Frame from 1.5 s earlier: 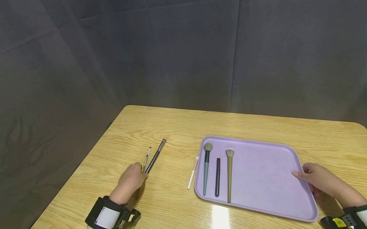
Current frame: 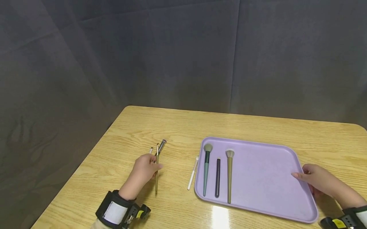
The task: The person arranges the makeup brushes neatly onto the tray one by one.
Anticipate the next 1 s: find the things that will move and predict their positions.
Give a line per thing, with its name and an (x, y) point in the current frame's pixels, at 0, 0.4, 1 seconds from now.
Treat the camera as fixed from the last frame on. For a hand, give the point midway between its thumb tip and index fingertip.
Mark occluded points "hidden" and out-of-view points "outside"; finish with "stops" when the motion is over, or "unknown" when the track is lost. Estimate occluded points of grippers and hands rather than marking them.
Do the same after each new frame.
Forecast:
thin olive-gold makeup brush: (157, 169) (166, 167) (170, 166)
left hand: (162, 161) (171, 158) (175, 158)

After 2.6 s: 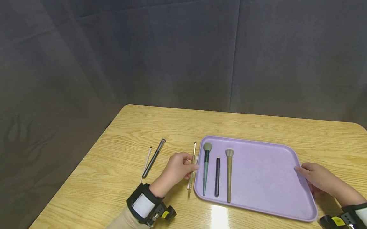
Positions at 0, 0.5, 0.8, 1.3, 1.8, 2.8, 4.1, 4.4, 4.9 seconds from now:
thin olive-gold makeup brush: (193, 167) (198, 168) (200, 169) (205, 169) (208, 170) (215, 173) (222, 173) (225, 173) (229, 173)
left hand: (196, 161) (201, 162) (203, 162) (208, 163) (211, 164) (218, 168) (225, 168) (227, 167) (230, 167)

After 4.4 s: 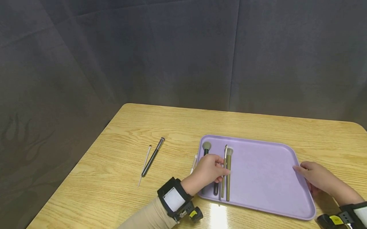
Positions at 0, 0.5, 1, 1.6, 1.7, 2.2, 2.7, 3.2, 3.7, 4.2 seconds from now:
thin olive-gold makeup brush: (224, 171) (228, 171) (231, 173) (235, 174) (236, 174) (239, 182) (240, 187) (239, 179) stops
left hand: (227, 166) (229, 166) (232, 168) (237, 172) (238, 173) (239, 173) (238, 169) (237, 173) (229, 169) (210, 164)

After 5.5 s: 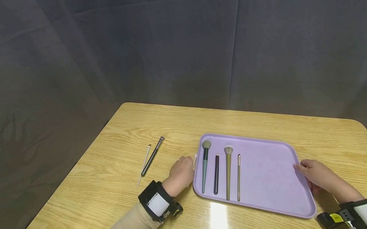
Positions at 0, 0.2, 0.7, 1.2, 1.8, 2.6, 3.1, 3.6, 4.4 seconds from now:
small white makeup brush: (194, 165) (196, 160) (193, 162) (192, 165) (197, 164) (205, 166) (212, 167) (217, 167) (225, 169)
left hand: (192, 166) (192, 166) (191, 167) (193, 164) (199, 160) (206, 163) (213, 163) (217, 164) (224, 166)

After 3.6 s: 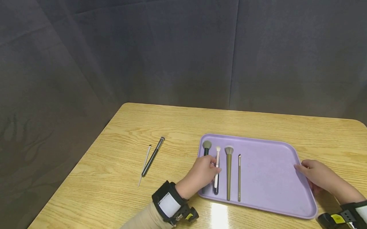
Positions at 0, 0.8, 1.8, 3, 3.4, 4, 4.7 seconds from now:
small white makeup brush: (217, 167) (225, 169) (232, 173) (240, 176) (243, 178) (246, 180) (248, 189)
left hand: (218, 164) (225, 166) (231, 170) (239, 174) (243, 177) (244, 180) (245, 176)

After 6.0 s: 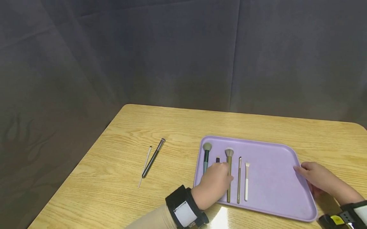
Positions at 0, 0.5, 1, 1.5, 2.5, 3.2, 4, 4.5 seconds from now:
black makeup brush with silver ferrule: (154, 158) (154, 158) (154, 158) (154, 158) (154, 158) (154, 158) (154, 158) (164, 146)
left hand: (228, 173) (214, 163) (206, 158) (201, 157) (186, 156) (175, 153) (165, 153) (165, 156)

